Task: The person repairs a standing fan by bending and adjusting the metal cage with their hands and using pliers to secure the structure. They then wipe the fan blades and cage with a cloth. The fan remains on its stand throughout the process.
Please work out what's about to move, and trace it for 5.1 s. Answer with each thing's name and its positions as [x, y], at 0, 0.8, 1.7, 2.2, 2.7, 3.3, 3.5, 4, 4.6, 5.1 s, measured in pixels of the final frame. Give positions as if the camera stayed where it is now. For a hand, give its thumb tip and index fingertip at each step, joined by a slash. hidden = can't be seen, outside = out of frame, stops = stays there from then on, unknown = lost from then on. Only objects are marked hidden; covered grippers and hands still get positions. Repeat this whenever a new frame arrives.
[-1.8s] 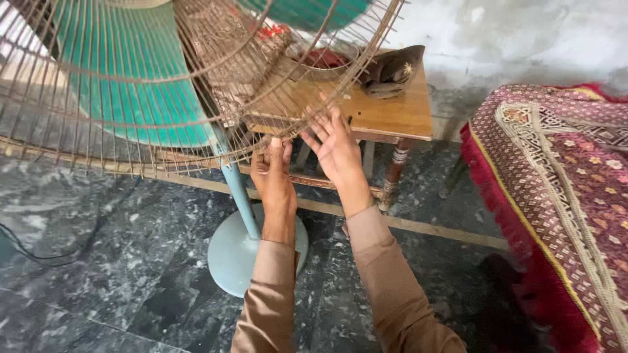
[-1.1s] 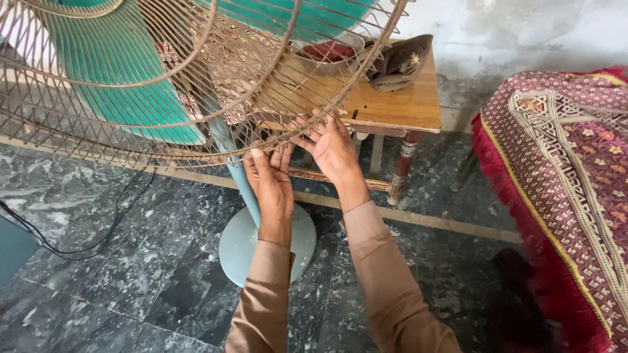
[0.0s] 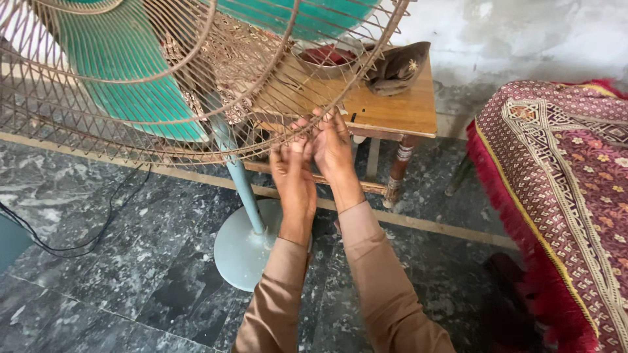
left hand: [297, 144]/[284, 130] [292, 131]/[292, 122] stops
right hand: [327, 117]/[317, 111] [327, 114]/[318, 99] [357, 102]/[323, 99] [344, 108]/[323, 99] [337, 116]/[325, 99] [337, 122]/[329, 100] [336, 125]/[326, 105] [332, 120]/[327, 104] stops

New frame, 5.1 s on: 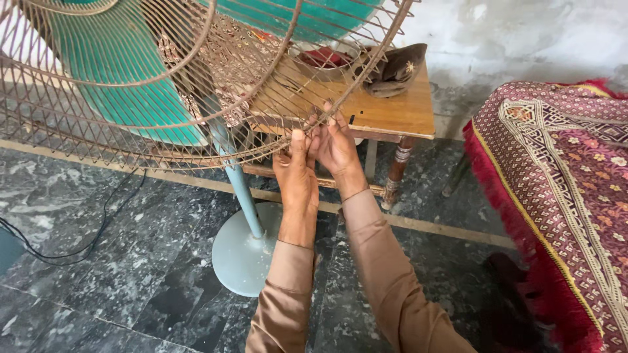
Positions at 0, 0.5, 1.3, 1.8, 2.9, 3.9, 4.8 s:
pedestal fan with green blades and rusty wire cage: [152, 31] [152, 30] outside outside outside outside outside
left hand: [297, 134]/[294, 124] [303, 130]/[304, 123] [308, 126]/[311, 127] [359, 85]/[348, 59] outside outside outside
right hand: [332, 121]/[326, 104] [329, 132]/[327, 94] [344, 106]/[371, 80] [363, 19]/outside outside outside outside

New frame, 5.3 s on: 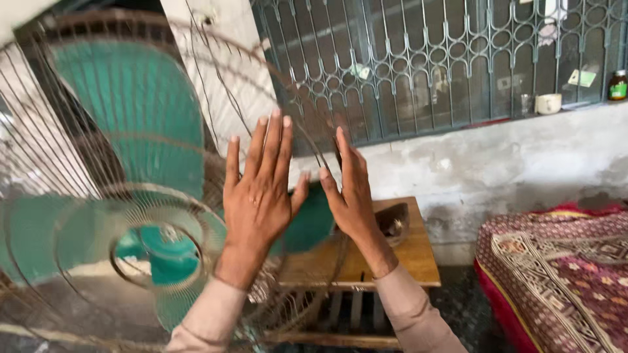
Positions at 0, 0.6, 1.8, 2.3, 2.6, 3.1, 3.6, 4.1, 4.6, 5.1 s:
pedestal fan with green blades and rusty wire cage: [162, 235] [127, 180] [77, 138] [78, 130] [81, 129] [82, 151] [75, 165] outside outside outside
left hand: [304, 172]/[284, 121] [279, 131]/[250, 68] [251, 102]/[219, 41] [250, 91]/[218, 32] [251, 91]/[219, 29] [254, 94]/[218, 30] [170, 92]/[110, 20] [13, 81]/outside outside outside
right hand: [321, 171]/[340, 132] [270, 103]/[293, 32] [231, 84]/[253, 12] [235, 78]/[252, 28] [238, 77]/[255, 32] [248, 78]/[263, 41] [190, 64]/[180, 6] outside outside outside

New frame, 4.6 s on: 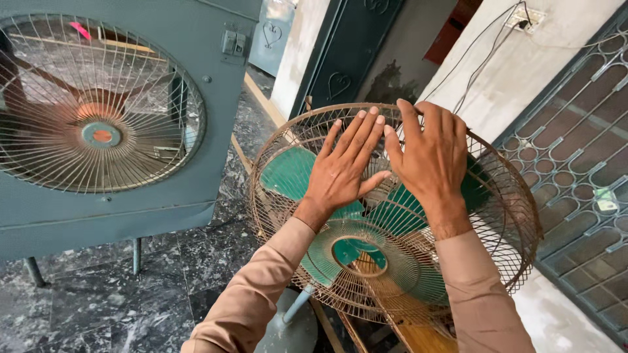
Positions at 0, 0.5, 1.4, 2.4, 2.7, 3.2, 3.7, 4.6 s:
pedestal fan with green blades and rusty wire cage: [383, 221] [384, 222] [396, 232] [397, 224] [399, 224] [401, 229] [399, 226] [404, 228]
left hand: [391, 172]/[379, 118] [402, 195]/[401, 143] [360, 177]/[318, 120] [350, 180]/[319, 117] [352, 179]/[325, 117] [348, 180]/[341, 125] [355, 182]/[330, 122] [361, 178]/[349, 128]
right hand: [390, 131]/[402, 100] [425, 140]/[427, 117] [352, 144]/[352, 118] [357, 144]/[358, 122] [358, 145]/[361, 122] [357, 147]/[360, 124] [354, 149]/[357, 123] [361, 170]/[383, 125]

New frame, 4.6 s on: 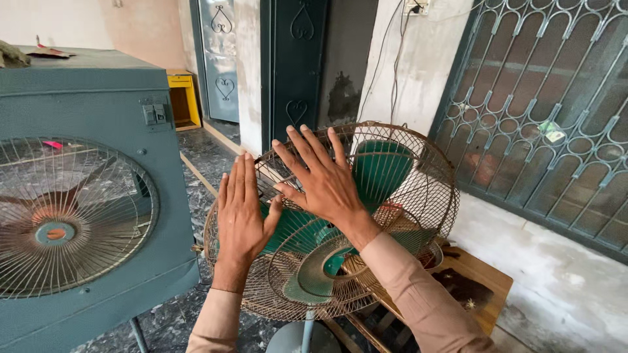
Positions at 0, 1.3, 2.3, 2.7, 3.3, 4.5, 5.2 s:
pedestal fan with green blades and rusty wire cage: [332, 226] [313, 229] [307, 229] [303, 228] [309, 225] [316, 220] [323, 224]
left hand: [278, 194]/[247, 155] [249, 222]/[205, 187] [226, 245]/[178, 221] [222, 243]/[178, 225] [232, 253]/[180, 245] [236, 256]/[195, 237] [233, 259]/[203, 238]
right hand: [275, 187]/[277, 142] [222, 208]/[214, 180] [196, 247]/[189, 219] [194, 249]/[193, 223] [198, 251]/[193, 231] [197, 244]/[198, 230] [202, 243]/[208, 232]

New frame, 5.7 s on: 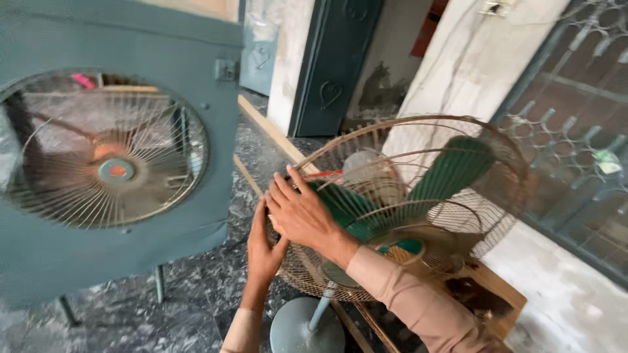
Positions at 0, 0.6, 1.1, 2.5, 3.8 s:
pedestal fan with green blades and rusty wire cage: [392, 214] [398, 214] [405, 211] [403, 204] [361, 243]
left hand: [291, 228]/[263, 199] [300, 223]/[260, 204] [294, 220]/[262, 203] [312, 237]/[293, 195] [286, 273]/[287, 259]
right hand: [269, 216]/[271, 188] [315, 186]/[337, 137] [320, 181]/[343, 139] [321, 215]/[334, 187] [280, 285]/[291, 270]

